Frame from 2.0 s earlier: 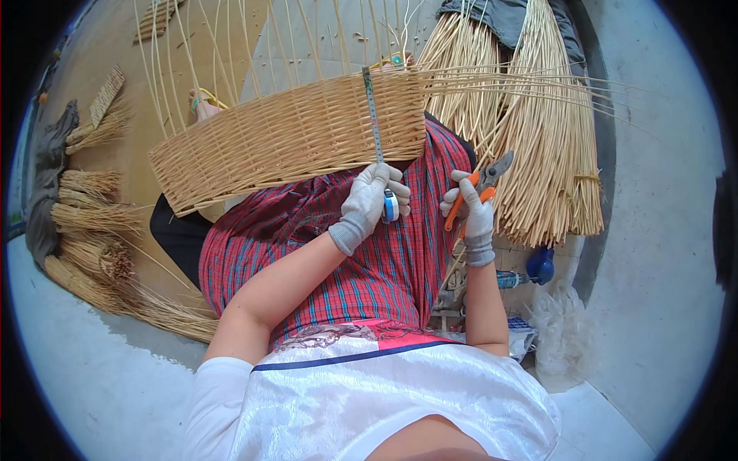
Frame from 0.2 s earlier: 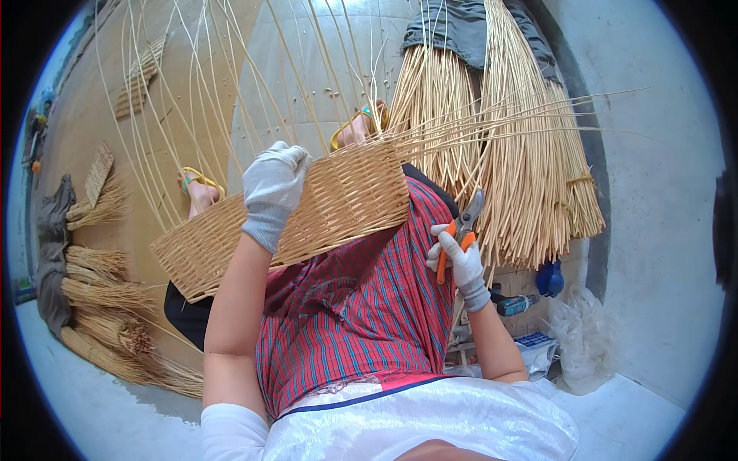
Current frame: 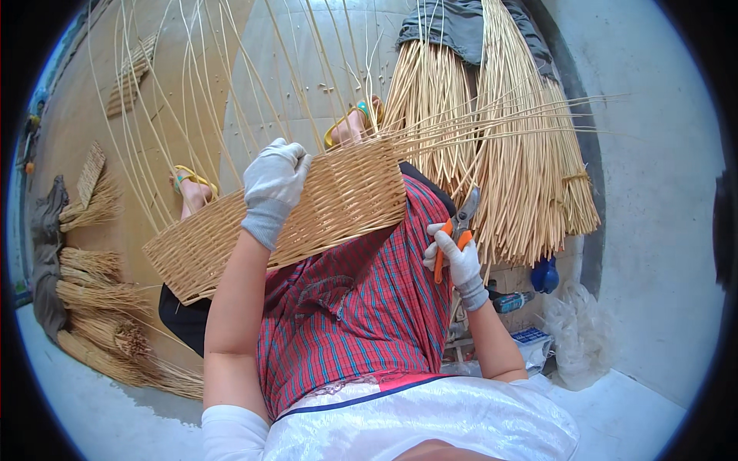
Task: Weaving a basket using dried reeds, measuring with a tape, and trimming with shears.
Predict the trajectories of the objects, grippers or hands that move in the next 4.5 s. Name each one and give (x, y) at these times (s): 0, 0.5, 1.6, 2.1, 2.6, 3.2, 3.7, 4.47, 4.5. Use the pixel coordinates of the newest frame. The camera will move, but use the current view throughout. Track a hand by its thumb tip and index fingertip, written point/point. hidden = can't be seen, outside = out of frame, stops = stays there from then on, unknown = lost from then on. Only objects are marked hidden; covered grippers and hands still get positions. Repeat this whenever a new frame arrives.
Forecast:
orange-handled shears: (457, 230) (366, 121) (404, 194) (442, 187) (460, 164) (455, 175) stops
left hand: (308, 158)/(300, 160) (311, 156)/(301, 158) (369, 138)/(363, 135) (369, 136)/(369, 128) (375, 187)/(381, 166) (389, 250)/(382, 239) (276, 219)/(289, 222) (311, 228)/(301, 196) (310, 228)/(301, 196)
right hand: (442, 232)/(433, 229) (385, 102)/(379, 86) (391, 176)/(384, 200) (424, 187)/(425, 193) (443, 160)/(474, 145) (406, 245)/(371, 245) (401, 270)/(397, 268) (385, 247)/(387, 257) (384, 248)/(387, 257)

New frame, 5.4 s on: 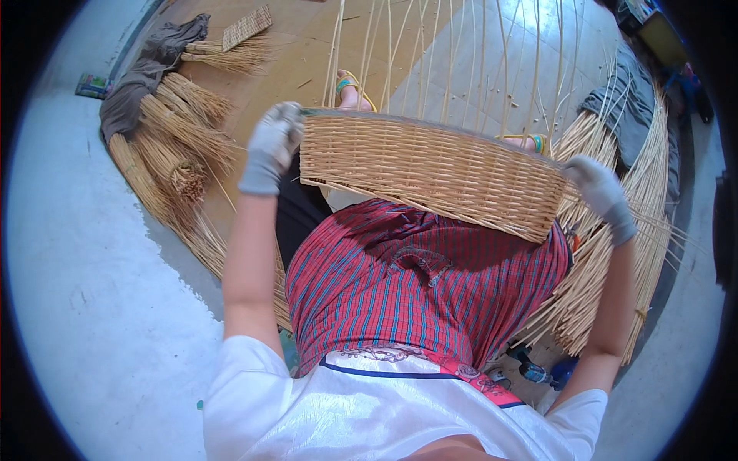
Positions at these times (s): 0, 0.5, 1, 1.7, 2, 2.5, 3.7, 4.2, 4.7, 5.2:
woven reed panel: (429, 171) (429, 171) (429, 171) (429, 171) (429, 171) (447, 163) (435, 161) (442, 162) stops
blue and white tape measure: (559, 165) (577, 162) (572, 176) (439, 244) (401, 240) (408, 242) (407, 241) (426, 241) (430, 240) (435, 241)
left hand: (292, 104)/(297, 105) (293, 102)/(290, 102) (294, 100)/(292, 98) (402, 206)/(414, 197) (402, 198)/(415, 210) (410, 200)/(422, 215) (408, 201)/(420, 210) (430, 209)/(441, 214) (434, 210)/(444, 216) (437, 210)/(448, 216)
right hand: (572, 174)/(568, 169) (577, 163)/(579, 162) (573, 177)/(575, 178) (428, 224)/(422, 237) (442, 158)/(435, 146) (420, 97)/(418, 99) (417, 102)/(411, 98) (436, 109)/(444, 105) (441, 108)/(449, 105) (447, 112)/(452, 108)

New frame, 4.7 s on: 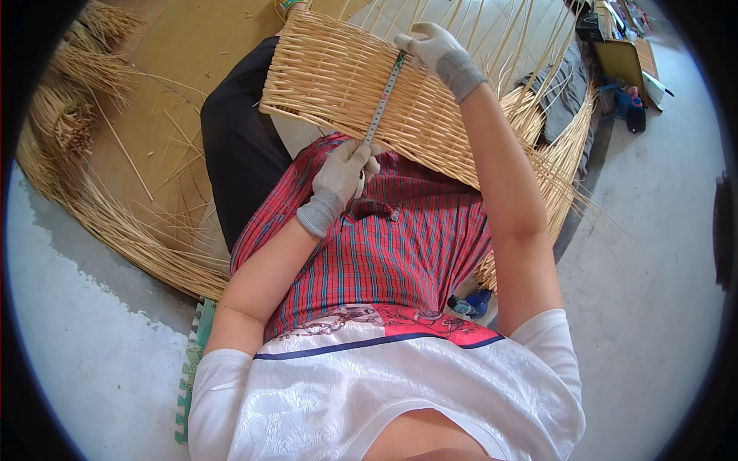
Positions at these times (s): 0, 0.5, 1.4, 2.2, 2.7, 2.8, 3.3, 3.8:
woven reed panel: (383, 97) (387, 98) (386, 98) (387, 99) (393, 102) (394, 107) (431, 119) (484, 143)
blue and white tape measure: (359, 181) (365, 182) (382, 190) (400, 202) (399, 202) (395, 196) (478, 233) (538, 174)
left hand: (366, 147)/(376, 154) (369, 147)/(380, 154) (391, 154)/(398, 161) (412, 163)/(417, 169) (407, 164)/(413, 169) (404, 164)/(409, 169) (520, 160)/(523, 142) (595, 139)/(577, 122)
right hand: (396, 35)/(403, 34) (401, 42)/(406, 38) (418, 53)/(422, 51) (439, 68)/(454, 59) (435, 64)/(439, 57) (438, 71)/(445, 58) (504, 225)/(486, 221) (561, 164)/(551, 147)

